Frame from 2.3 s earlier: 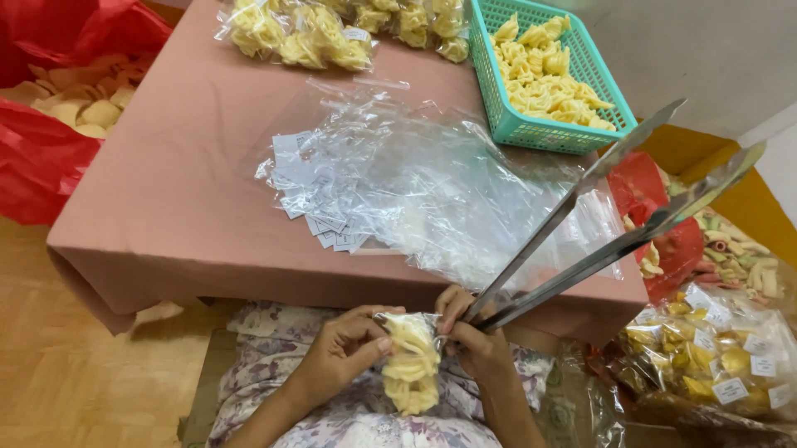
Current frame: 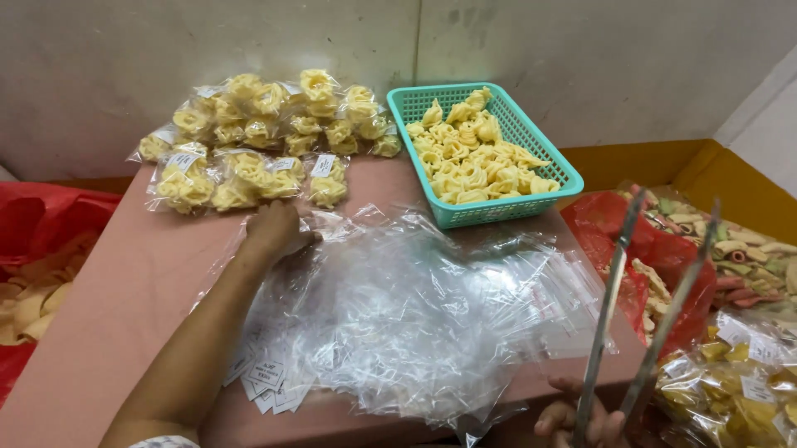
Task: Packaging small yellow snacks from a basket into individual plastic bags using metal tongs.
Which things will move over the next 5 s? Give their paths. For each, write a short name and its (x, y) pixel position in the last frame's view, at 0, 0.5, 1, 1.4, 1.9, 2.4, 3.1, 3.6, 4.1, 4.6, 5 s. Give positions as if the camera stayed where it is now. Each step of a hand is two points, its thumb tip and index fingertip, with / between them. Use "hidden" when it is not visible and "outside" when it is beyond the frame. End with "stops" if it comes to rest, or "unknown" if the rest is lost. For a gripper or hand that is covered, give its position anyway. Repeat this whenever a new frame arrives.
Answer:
metal tongs: (641, 317) (630, 293) (572, 168) outside (469, 16) (500, 32) (180, 42) (161, 225) (129, 181) (150, 257) (171, 120)
clear plastic bag: hidden (303, 161) (271, 112) (321, 143) (383, 161) (373, 158) (345, 139) (337, 132) (337, 131) (358, 162) (349, 145)
left hand: (317, 242)/(290, 224) (292, 179)/(298, 166) (258, 120)/(258, 112) (286, 125)/(286, 116) (373, 131)/(367, 138) (341, 119)/(344, 127) (324, 135)/(335, 156) (316, 117)/(327, 136) (317, 99)/(325, 104) (355, 166)/(364, 161) (331, 167)/(346, 123)

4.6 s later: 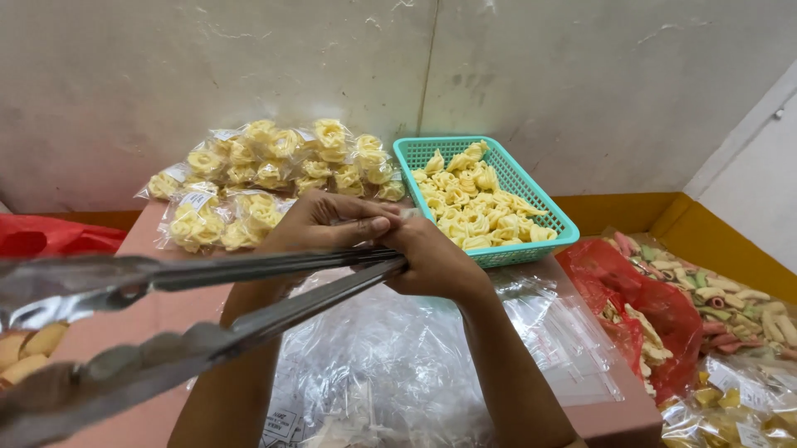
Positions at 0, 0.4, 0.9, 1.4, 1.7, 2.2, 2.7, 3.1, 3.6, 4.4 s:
metal tongs: (187, 311) (212, 174) (423, 87) (233, 244) (446, 85) (489, 172) (470, 180) (532, 174) (590, 252) (553, 247)
clear plastic bag: (392, 218) (379, 200) (384, 203) (411, 197) (363, 190) (224, 153) (217, 158) (279, 186) (324, 226) (364, 250)
yellow curled snack: hidden hidden hidden hidden hidden hidden (418, 159) (416, 110) (402, 190) (387, 245)
left hand: (390, 222)/(397, 217) (367, 223)/(377, 180) (354, 211)/(338, 213) (365, 258)/(360, 179) (360, 262)/(355, 179) (240, 243)/(198, 134) (235, 237)/(187, 130) (281, 266)/(285, 154) (306, 310)/(344, 194) (343, 316)/(391, 230)
right hand: (360, 261)/(364, 244) (393, 239)/(378, 207) (425, 198)/(425, 207) (416, 249)/(396, 226) (469, 196)/(473, 201) (521, 210)/(536, 197) (495, 200)/(503, 185) (627, 259)/(629, 207) (774, 348)/(778, 282) (754, 308)/(725, 252)

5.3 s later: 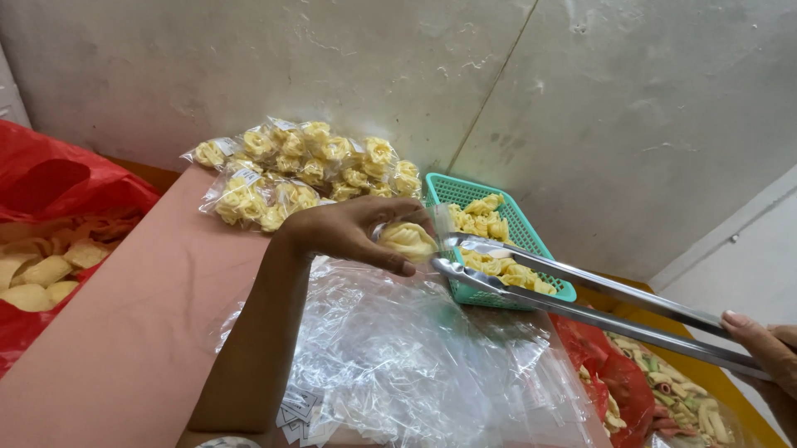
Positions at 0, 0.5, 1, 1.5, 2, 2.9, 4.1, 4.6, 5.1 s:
metal tongs: (592, 302) (596, 307) (562, 307) (528, 284) (525, 290) (543, 246) (533, 233) (568, 237) (491, 234)
clear plastic bag: (417, 236) (427, 244) (404, 268) (436, 265) (418, 257) (473, 219) (381, 162) (369, 165) (358, 165)
yellow curled snack: (406, 241) (414, 248) (382, 275) (374, 274) (367, 273) (407, 208) (312, 182) (307, 186) (300, 181)
left hand: (410, 274)/(429, 244) (419, 290)/(440, 246) (446, 267)/(441, 286) (478, 258)/(515, 249) (451, 241)/(481, 231) (407, 238)/(427, 193) (316, 209)/(315, 165) (313, 207)/(310, 169) (308, 206)/(308, 168)
right hand: (731, 362)/(729, 309) (729, 378)/(736, 325) (703, 358)/(673, 312) (623, 310)/(588, 272) (635, 330)/(610, 275) (642, 293)/(626, 246) (556, 260)/(551, 247) (584, 268)/(590, 249) (504, 256)/(507, 252)

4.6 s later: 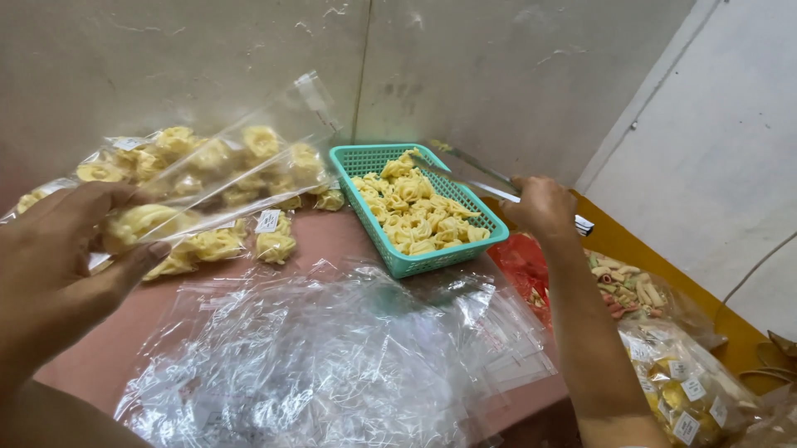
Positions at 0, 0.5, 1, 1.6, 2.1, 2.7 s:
metal tongs: (486, 179) (412, 198) (433, 171) (434, 192) (416, 206) (391, 215)
clear plastic bag: (224, 174) (210, 179) (229, 189) (158, 170) (158, 176) (222, 202)
yellow curled snack: (147, 228) (132, 225) (150, 232) (71, 216) (52, 213) (125, 213)
yellow curled snack: hidden hidden (382, 139) (295, 132) (265, 163) (224, 200)
left hand: (162, 252)/(146, 203) (153, 253)/(139, 203) (168, 261)/(152, 211) (91, 237)/(65, 197) (66, 240)/(53, 188) (129, 240)/(134, 188)
right hand: (508, 206)/(510, 184) (431, 217)/(434, 211) (473, 205)/(472, 198) (519, 241)/(499, 203) (504, 246)/(480, 207) (471, 249)/(450, 206)

